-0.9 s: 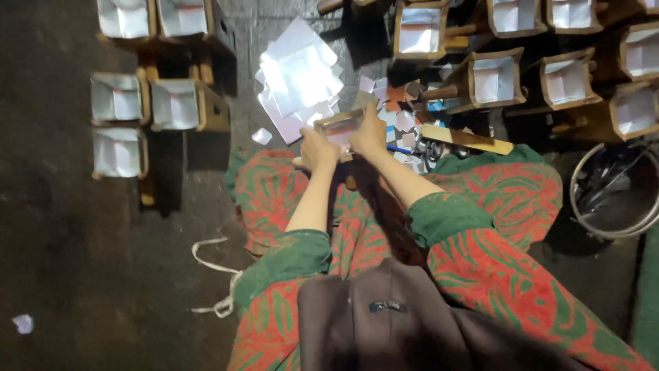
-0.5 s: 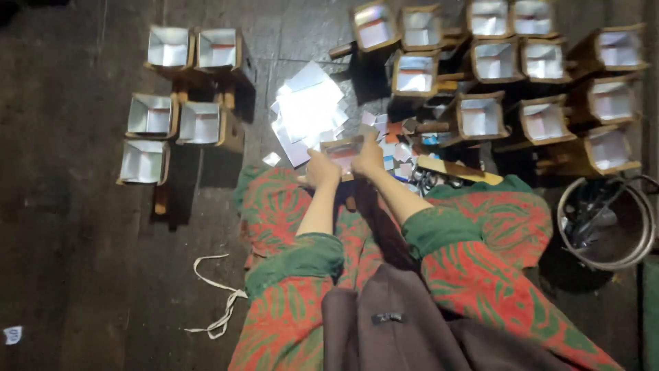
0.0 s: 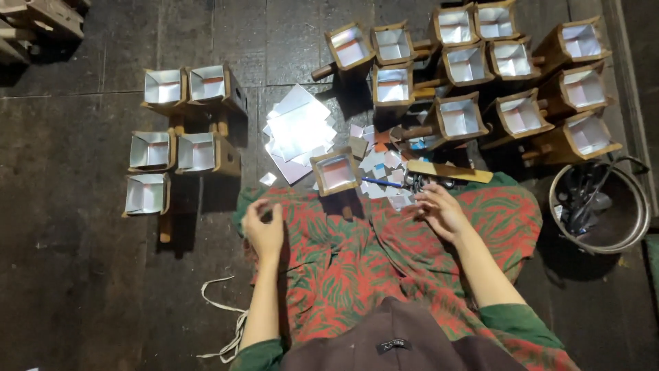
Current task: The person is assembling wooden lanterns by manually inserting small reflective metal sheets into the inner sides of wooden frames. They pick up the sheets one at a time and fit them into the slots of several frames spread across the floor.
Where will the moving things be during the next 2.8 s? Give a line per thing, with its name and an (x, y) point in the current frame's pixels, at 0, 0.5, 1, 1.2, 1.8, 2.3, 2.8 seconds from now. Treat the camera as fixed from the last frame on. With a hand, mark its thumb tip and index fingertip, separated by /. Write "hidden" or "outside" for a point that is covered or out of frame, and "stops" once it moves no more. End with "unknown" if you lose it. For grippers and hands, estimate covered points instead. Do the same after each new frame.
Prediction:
wooden lantern frame with reflective lining and handle: (336, 174) (336, 183) (339, 180) (345, 159) (356, 104) (348, 95) (362, 102)
left hand: (279, 206)/(266, 200) (279, 213)/(273, 209) (278, 209)/(272, 205) (280, 206)/(274, 202) (283, 207)/(280, 205) stops
right hand: (422, 192)/(424, 189) (340, 209)/(341, 206) (340, 218)/(343, 217) (332, 193)/(329, 188) (321, 123)/(328, 123) (315, 109)/(316, 111) (328, 113)/(328, 117)

